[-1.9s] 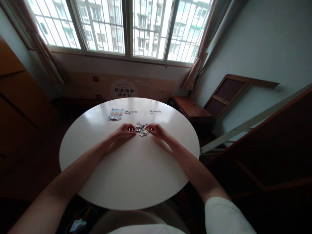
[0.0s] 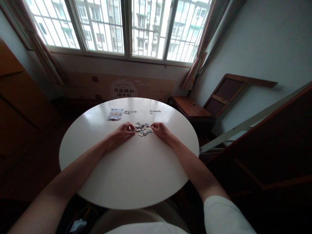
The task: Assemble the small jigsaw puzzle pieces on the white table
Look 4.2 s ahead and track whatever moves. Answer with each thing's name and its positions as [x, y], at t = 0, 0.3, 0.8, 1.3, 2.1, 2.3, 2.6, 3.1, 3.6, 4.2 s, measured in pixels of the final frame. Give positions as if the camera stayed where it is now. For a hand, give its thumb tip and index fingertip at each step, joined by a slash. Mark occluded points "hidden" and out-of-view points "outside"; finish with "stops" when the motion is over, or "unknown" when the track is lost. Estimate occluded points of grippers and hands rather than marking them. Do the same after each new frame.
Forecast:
small jigsaw puzzle piece: [151, 127] [150, 127] [150, 127] [140, 130] stops
right hand: [151, 127]/[150, 128] [151, 127]/[150, 128] [151, 127]/[150, 128] [141, 133]/[139, 131] [139, 134]/[139, 133] [139, 134]/[141, 133] stops

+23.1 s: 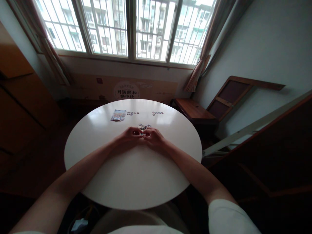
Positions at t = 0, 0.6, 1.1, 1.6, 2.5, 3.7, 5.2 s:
left hand: [143, 137]/[143, 135] [143, 137]/[143, 135] [142, 134]/[143, 134] [142, 134]/[143, 134] [141, 130]/[142, 129] [142, 133]/[142, 130] [142, 134]/[143, 132]

